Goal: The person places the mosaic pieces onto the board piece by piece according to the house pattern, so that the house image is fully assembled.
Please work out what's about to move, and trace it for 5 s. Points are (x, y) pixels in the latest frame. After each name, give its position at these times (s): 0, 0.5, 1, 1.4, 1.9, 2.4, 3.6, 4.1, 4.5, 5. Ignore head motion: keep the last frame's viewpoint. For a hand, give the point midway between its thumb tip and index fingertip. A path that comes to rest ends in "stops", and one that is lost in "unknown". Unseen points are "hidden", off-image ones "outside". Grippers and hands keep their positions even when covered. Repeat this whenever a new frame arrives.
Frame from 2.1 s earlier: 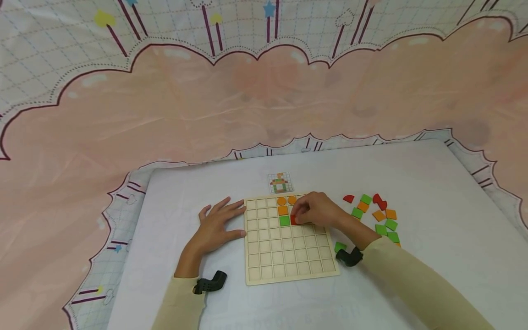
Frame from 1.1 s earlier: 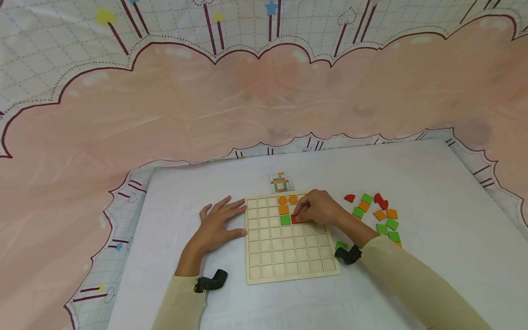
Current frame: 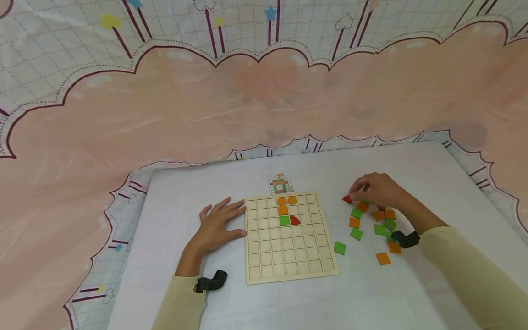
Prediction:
green square tile: (365, 199) (365, 199) (365, 199) (367, 199) (347, 198) (312, 207) (273, 222) stops
right hand: (344, 196) (358, 197) (359, 198) (362, 197) (343, 196) (309, 204) (271, 220) (270, 221) (272, 221) (278, 222)

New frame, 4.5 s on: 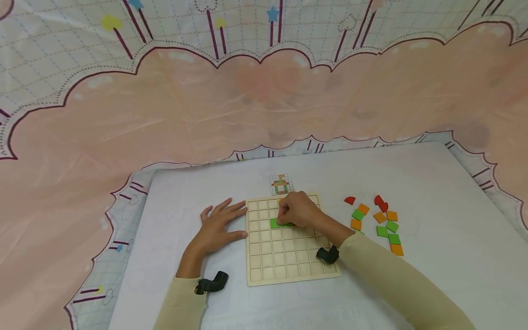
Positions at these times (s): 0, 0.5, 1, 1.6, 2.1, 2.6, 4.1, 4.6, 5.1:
red quarter-circle tile: (350, 200) (350, 200) (350, 200) (349, 200) (349, 199) (349, 199) (293, 205) (278, 213) (267, 221)
right hand: (273, 222) (279, 223) (294, 220) (327, 202) (341, 201) (341, 202) (287, 205) (272, 212) (262, 218)

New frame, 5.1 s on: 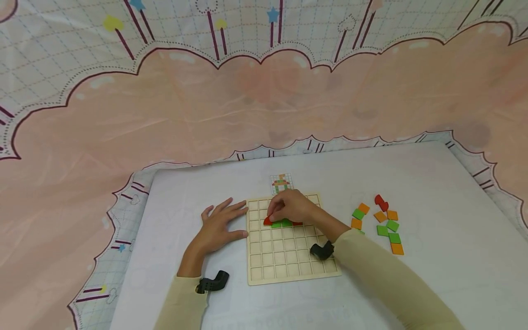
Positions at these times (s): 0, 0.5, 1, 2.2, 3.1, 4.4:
right hand: (263, 217) (259, 222) (260, 225) (280, 221) (332, 204) (372, 201)

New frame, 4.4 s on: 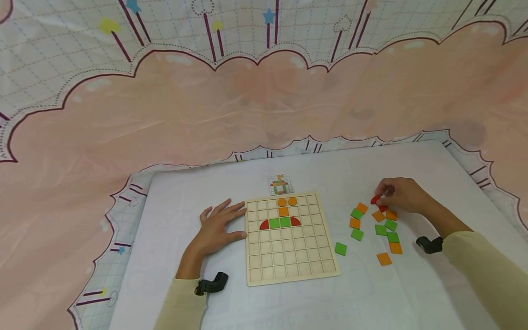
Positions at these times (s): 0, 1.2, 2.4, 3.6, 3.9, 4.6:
red quarter-circle tile: (375, 199) (332, 219) (308, 230) stops
right hand: (370, 200) (326, 218) (303, 230) (304, 231) (308, 230) (342, 208)

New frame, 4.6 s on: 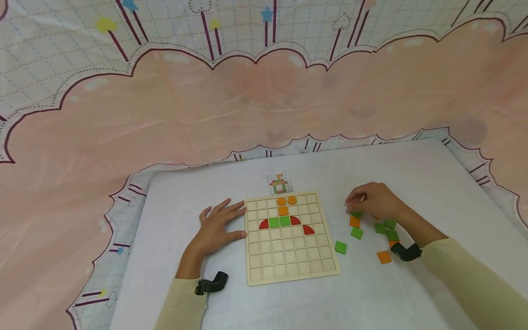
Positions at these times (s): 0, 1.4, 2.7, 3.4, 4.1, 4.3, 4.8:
orange square tile: hidden (358, 208) (308, 222) (298, 228) stops
right hand: (341, 207) (352, 207) (304, 221) (293, 226) stops

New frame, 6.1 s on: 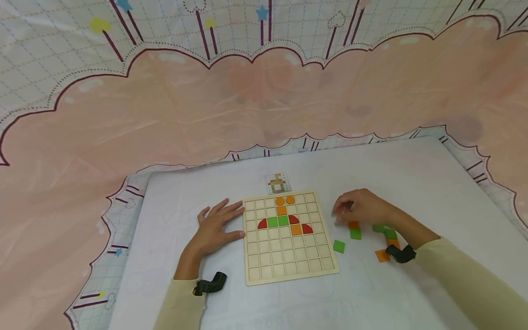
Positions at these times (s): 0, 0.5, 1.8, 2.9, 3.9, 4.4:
orange square tile: (354, 225) (353, 224) (351, 221) (308, 221) (285, 229) (285, 231)
right hand: (329, 218) (343, 223) (342, 222) (301, 219) (279, 226) (277, 229)

